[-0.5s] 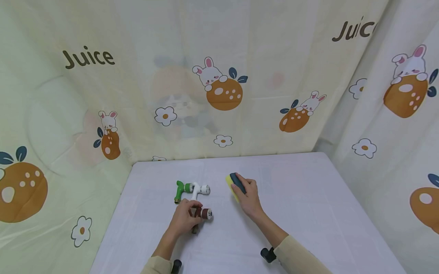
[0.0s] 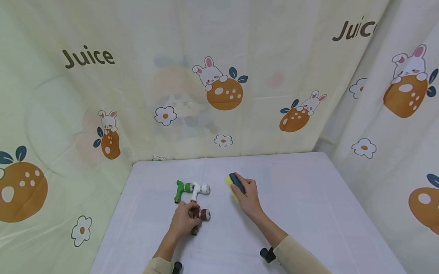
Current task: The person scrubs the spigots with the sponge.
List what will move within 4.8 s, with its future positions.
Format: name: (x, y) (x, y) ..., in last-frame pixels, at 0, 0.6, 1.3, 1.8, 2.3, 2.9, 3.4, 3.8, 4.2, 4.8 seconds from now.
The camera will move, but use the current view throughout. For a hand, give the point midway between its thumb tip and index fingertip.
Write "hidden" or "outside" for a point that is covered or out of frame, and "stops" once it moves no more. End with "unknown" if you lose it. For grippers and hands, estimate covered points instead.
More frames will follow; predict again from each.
yellow and blue sponge: (235, 183) (235, 184) (235, 184) (235, 185) (234, 185) (234, 185) (234, 182) (228, 183) (224, 182) (223, 181)
white spigot: (199, 190) (199, 190) (199, 190) (201, 188) (203, 188) (210, 180) (217, 181) (216, 180) (215, 183) (214, 184)
left hand: (209, 211) (206, 207) (214, 187) (216, 186) (218, 188) (224, 178) (225, 175) (224, 176) (227, 179) (227, 180)
right hand: (240, 177) (241, 178) (242, 179) (241, 179) (240, 179) (240, 179) (239, 177) (234, 179) (231, 179) (230, 178)

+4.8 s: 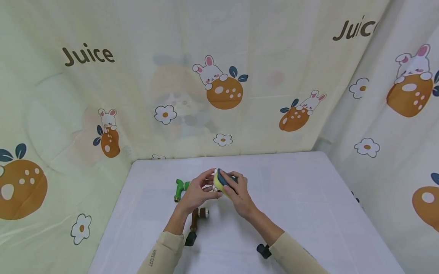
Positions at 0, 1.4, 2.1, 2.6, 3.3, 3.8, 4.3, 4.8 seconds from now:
white spigot: (213, 183) (224, 188) (213, 181) (215, 181) (218, 185) stops
right hand: (230, 177) (236, 170) (233, 176) (231, 176) (231, 174) (232, 172) (232, 171) (234, 174)

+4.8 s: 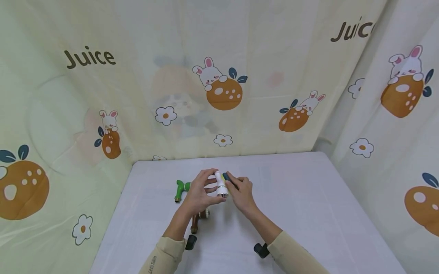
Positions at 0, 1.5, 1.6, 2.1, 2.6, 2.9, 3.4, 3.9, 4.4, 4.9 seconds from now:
white spigot: (220, 184) (216, 181) (216, 181) (217, 182) (209, 177) (210, 176) (213, 180) (204, 175) (206, 177) (206, 184)
left hand: (230, 183) (223, 175) (224, 176) (225, 178) (218, 172) (219, 172) (222, 176) (212, 168) (216, 171) (219, 179)
right hand: (234, 174) (232, 175) (233, 174) (234, 176) (237, 176) (231, 179) (233, 177) (233, 178) (227, 183) (227, 182)

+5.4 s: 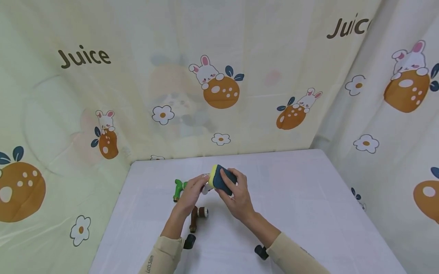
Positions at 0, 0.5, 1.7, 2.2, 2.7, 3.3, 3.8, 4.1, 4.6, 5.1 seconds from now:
white spigot: (206, 185) (205, 184) (205, 184) (206, 184) (208, 185) (210, 188) (215, 189) (215, 188) stops

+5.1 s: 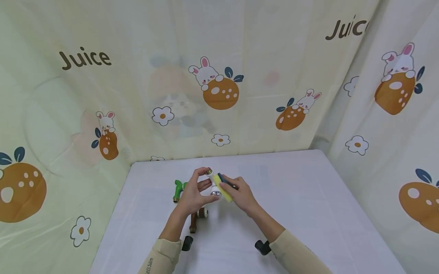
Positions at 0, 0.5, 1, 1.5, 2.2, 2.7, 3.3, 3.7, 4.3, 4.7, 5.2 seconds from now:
yellow and blue sponge: (224, 184) (223, 187) (222, 190) (223, 187) (225, 182) (228, 182) (232, 179) (225, 180) (225, 180) (223, 181) (229, 175)
white spigot: (213, 186) (211, 182) (206, 179) (207, 178) (215, 184) (218, 184) (212, 178) (207, 174) (208, 182) (208, 184) (214, 190)
left hand: (222, 181) (220, 179) (215, 176) (216, 174) (224, 179) (226, 181) (216, 173) (214, 171) (221, 179) (222, 184) (225, 190)
right hand: (228, 178) (228, 179) (227, 182) (226, 180) (228, 176) (232, 175) (238, 172) (231, 176) (231, 177) (227, 178) (230, 173)

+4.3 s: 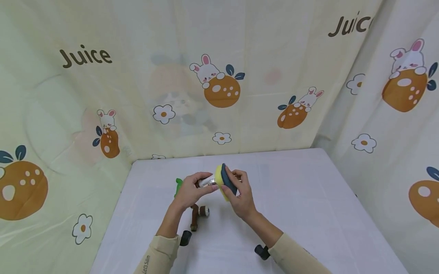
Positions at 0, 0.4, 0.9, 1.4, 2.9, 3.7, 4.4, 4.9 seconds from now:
white spigot: (209, 181) (208, 184) (214, 189) (212, 179) (217, 187) (213, 182) (211, 179) (215, 184)
left hand: (222, 178) (222, 183) (225, 189) (223, 180) (228, 182) (223, 178) (222, 176) (224, 180)

